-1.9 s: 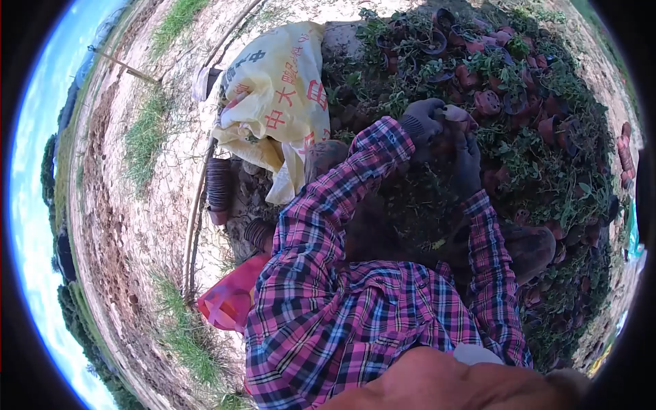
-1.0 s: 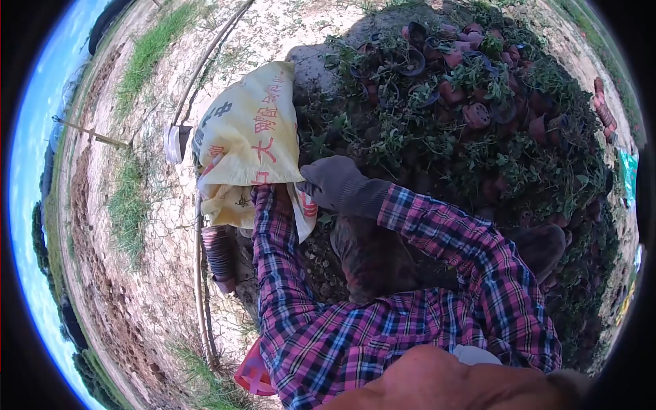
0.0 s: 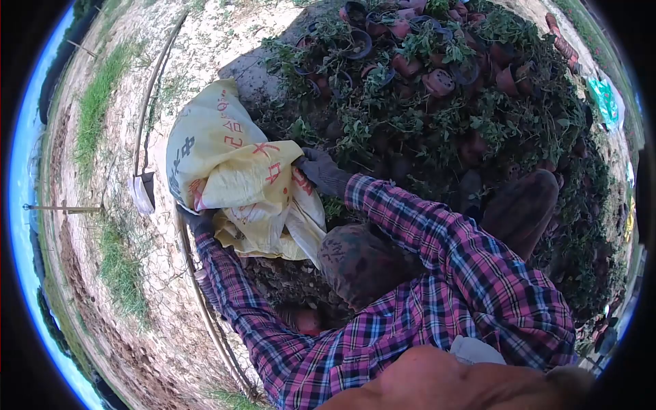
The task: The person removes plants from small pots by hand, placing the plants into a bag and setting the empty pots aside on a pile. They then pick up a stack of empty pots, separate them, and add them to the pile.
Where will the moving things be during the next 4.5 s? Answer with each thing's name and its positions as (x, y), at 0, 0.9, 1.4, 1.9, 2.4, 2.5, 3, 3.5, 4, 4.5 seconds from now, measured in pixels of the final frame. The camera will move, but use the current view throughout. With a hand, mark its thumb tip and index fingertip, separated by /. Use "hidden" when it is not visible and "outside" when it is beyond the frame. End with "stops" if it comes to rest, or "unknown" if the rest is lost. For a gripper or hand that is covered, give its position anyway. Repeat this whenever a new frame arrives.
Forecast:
yellow woven sack: (238, 169) (197, 224) (235, 204) (229, 210) stops
crumpled red plastic pot: (439, 82) (439, 82) (439, 82) (434, 87) (455, 160) (456, 168) (449, 187) (460, 191) (439, 198) (418, 171)
thin plant with root ball: hidden hidden hidden hidden (418, 131) (422, 148) (468, 174) (486, 203) (447, 154) hidden
left hand: (211, 206)/(180, 205) (155, 282)/(150, 278) (168, 250)/(158, 250) (433, 165)/(420, 137) (442, 178)/(441, 164) (443, 188)/(447, 180) (452, 216)/(451, 208) (450, 222)/(460, 211) (433, 217)/(426, 203) (401, 191)/(396, 177)
right hand: (294, 155)/(291, 162) (161, 224)/(168, 226) (386, 97)/(383, 94) (448, 97)/(434, 74) (465, 177)/(448, 154) (469, 179)/(448, 166) (457, 188)/(453, 178) (458, 184)/(451, 188) (452, 169)/(448, 171) (447, 151)/(439, 160)

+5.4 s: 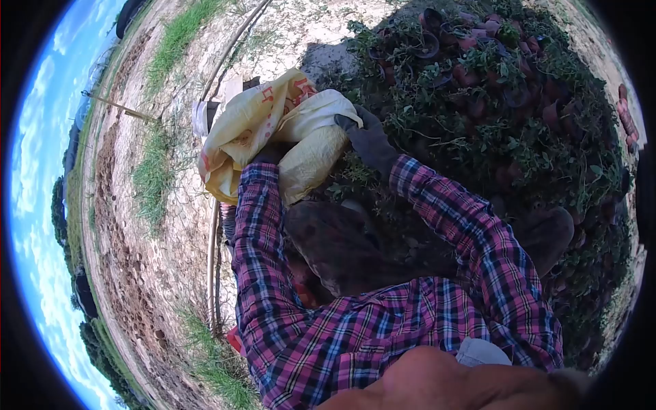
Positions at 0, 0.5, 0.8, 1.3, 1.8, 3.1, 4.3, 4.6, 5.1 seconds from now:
yellow woven sack: (275, 131) (291, 144) (312, 151) stops
small red plastic pot: (551, 115) (551, 115) (551, 115) (551, 115) (497, 147) (446, 164) (424, 181) (430, 183) (438, 156)
wilted plant with root ball: hidden hidden hidden (581, 117) (546, 128) (487, 143) (472, 135) hidden hidden
left hand: (292, 144)/(298, 133) (281, 136)/(283, 129) (331, 152)/(325, 143) (429, 168)/(427, 158) (476, 175)/(472, 158) (468, 189)/(463, 154) (420, 188)/(423, 177) (429, 183)/(428, 174) (432, 158)/(432, 150)
right hand: (338, 116)/(336, 113) (395, 179)/(395, 163) (487, 162)/(486, 155) (574, 140)/(579, 137) (524, 132)/(521, 137) (454, 172)/(450, 165) (478, 126)/(473, 135) (446, 152)/(440, 155) (487, 171)/(480, 166)

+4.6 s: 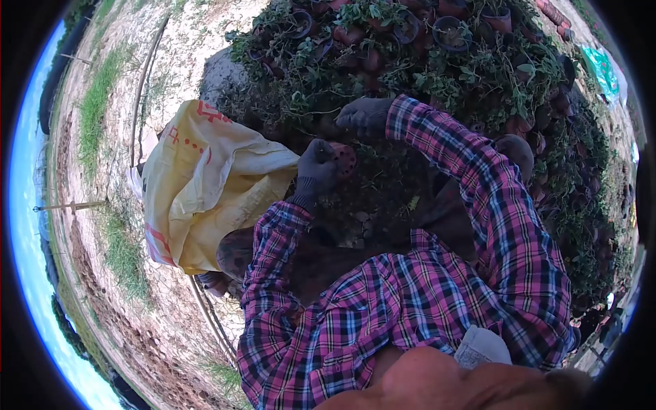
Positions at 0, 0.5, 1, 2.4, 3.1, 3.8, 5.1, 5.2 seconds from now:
small red plastic pot: (341, 159) (340, 129) (386, 181) (374, 188) (374, 188) (374, 192) (410, 75) (432, 74)
small red plastic pot: hidden hidden hidden (373, 146) (343, 180) (368, 186) (400, 74) (424, 74)
leafy plant with root ball: hidden hidden hidden (388, 108) (306, 113) hidden hidden hidden
left hand: (336, 161)/(331, 153) (329, 135)/(324, 129) (381, 189)/(376, 182) (374, 168)/(357, 143) (336, 179)/(329, 168) (372, 201)/(361, 183) (362, 162)/(356, 144) (382, 165)/(384, 154)
right hand: (342, 123)/(340, 127) (401, 119)/(393, 116) (394, 169)/(395, 166) (380, 158)/(366, 141) (327, 106)/(323, 121) (377, 182)/(381, 182) (402, 54)/(398, 62) (421, 63)/(425, 62)

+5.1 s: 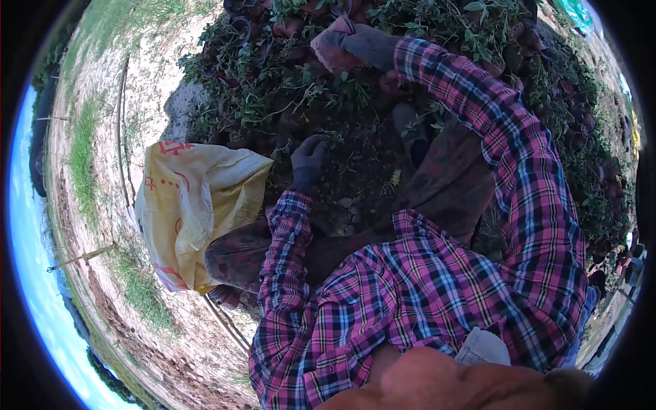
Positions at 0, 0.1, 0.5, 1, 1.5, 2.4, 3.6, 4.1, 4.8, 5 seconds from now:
small red plastic pot: (336, 49) (363, 40) (367, 39) (341, 111) (328, 137) (298, 140) (299, 165) (279, 163) (283, 179) (288, 180)
small red plastic pot: (333, 51) (359, 43) (357, 48) (336, 115) (324, 139) (300, 145) (304, 169) (291, 164) (291, 183) (296, 186)
small red plastic pot: (318, 45) (318, 45) (318, 45) (318, 45) (318, 45) (324, 42) (303, 107) (276, 104) (313, 95) (309, 106)
left hand: (328, 150)/(319, 133) (352, 148)/(351, 136) (351, 192)/(352, 192) (338, 133)/(329, 116) (336, 149)/(309, 135) (292, 131)/(297, 128) (304, 126)/(274, 102) (269, 116)/(261, 104) (277, 143)/(270, 136) (276, 136)/(271, 129)
right hand: (326, 31)/(329, 39) (350, 33)/(359, 30) (353, 58)/(359, 57) (332, 93)/(335, 119) (324, 111)/(318, 133) (332, 47)/(328, 36) (292, 80)/(294, 95) (286, 86)/(281, 104) (312, 90)/(303, 95) (313, 105)/(302, 94)

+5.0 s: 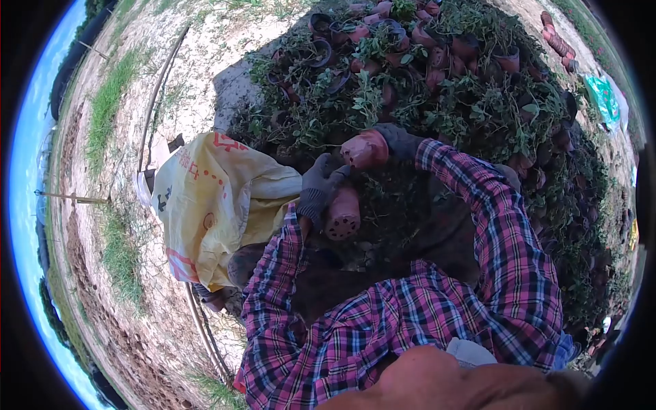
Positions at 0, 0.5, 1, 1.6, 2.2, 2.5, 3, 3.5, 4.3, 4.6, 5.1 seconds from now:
small red plastic pot: (341, 213) (327, 220) (333, 179) (339, 179) (361, 156) (362, 161) (347, 153) (375, 173) (401, 211) stops
small red plastic pot: (341, 219) (326, 225) (328, 184) (332, 180) (355, 158) (357, 160) (342, 153) (373, 173) (401, 211) stops
small red plastic pot: (365, 150) (333, 160) (351, 168) (369, 176) (381, 155) (395, 165) (377, 153) (388, 173) hidden hidden hidden
small red plastic pot: hidden hidden (392, 129) (388, 172) (384, 153) (392, 166) (373, 150) hidden hidden hidden hidden
left hand: (339, 169)/(333, 161) (330, 178)/(326, 181) (324, 144)/(339, 146) (363, 145)/(378, 150) (365, 152)/(378, 138) (377, 157)/(384, 141) (355, 163)/(345, 143) (388, 190)/(376, 161) (236, 131)/(233, 122) (306, 127)/(306, 118) (314, 142)/(313, 134)
right hand: (373, 152)/(366, 138) (365, 125)/(363, 131) (389, 120)/(383, 125) (375, 188)/(360, 180) (371, 186)/(360, 157) (372, 182)/(359, 177) (381, 141)/(372, 144) (393, 176)/(388, 180) (472, 65)/(464, 63) (368, 99)/(365, 96) (336, 84)/(338, 80)

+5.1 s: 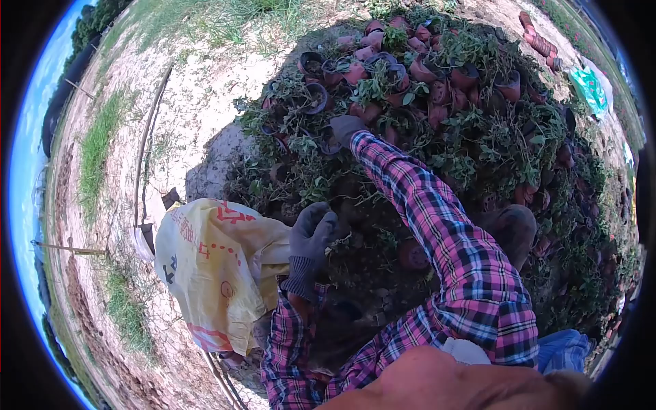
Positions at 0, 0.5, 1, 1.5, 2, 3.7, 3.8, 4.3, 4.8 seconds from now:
small red plastic pot: (330, 141) (376, 190) (384, 230) (379, 231) (363, 214) (370, 263) (374, 263) (429, 259) hidden
leafy plant with root ball: (308, 147) (337, 185) (381, 224) (381, 245) (359, 173) (365, 181) (330, 203) hidden hidden
left hand: (329, 217)/(325, 205) (359, 206)/(372, 208) (373, 229)/(372, 227) (368, 228)/(360, 221) (361, 230)/(358, 204) (365, 264)/(360, 243) (372, 268)/(364, 246) (424, 265)/(422, 246) (418, 259)/(420, 235)
right hand: (336, 133)/(337, 128) (380, 179)/(381, 170) (393, 215)/(392, 207) (391, 215)/(386, 206) (379, 193)/(376, 196) (365, 176)/(359, 180) (356, 190)/(348, 191) (438, 271)/(419, 237) (422, 253)/(418, 244)

